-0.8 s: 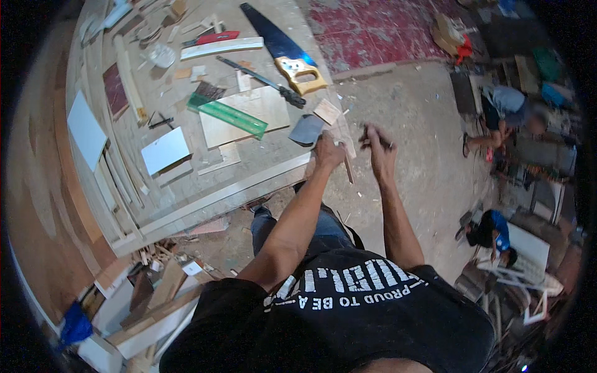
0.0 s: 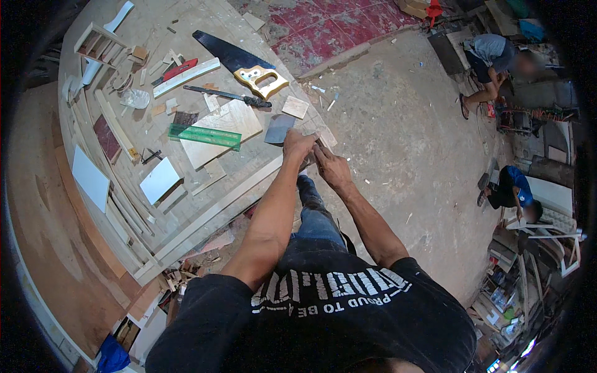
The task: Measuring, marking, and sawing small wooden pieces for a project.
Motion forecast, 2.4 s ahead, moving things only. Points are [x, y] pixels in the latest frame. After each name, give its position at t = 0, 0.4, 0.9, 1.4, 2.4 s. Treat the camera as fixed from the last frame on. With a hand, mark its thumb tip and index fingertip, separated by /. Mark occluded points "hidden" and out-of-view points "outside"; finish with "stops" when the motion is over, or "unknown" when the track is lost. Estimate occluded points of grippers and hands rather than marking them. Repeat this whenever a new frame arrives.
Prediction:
short thin wooden strip: [323, 147] [328, 150] [322, 146] [321, 145] [360, 138]
slim dark utility knife: [315, 149] [319, 163] [316, 153] [317, 150] [370, 151]
left hand: [321, 134]/[300, 136] [318, 134]/[297, 134] [318, 134]/[294, 132] [318, 135]/[293, 133] [289, 136]/[290, 147]
right hand: [319, 159]/[315, 146] [322, 169]/[319, 156] [319, 159]/[317, 148] [321, 158]/[317, 145] [359, 149]/[361, 143]

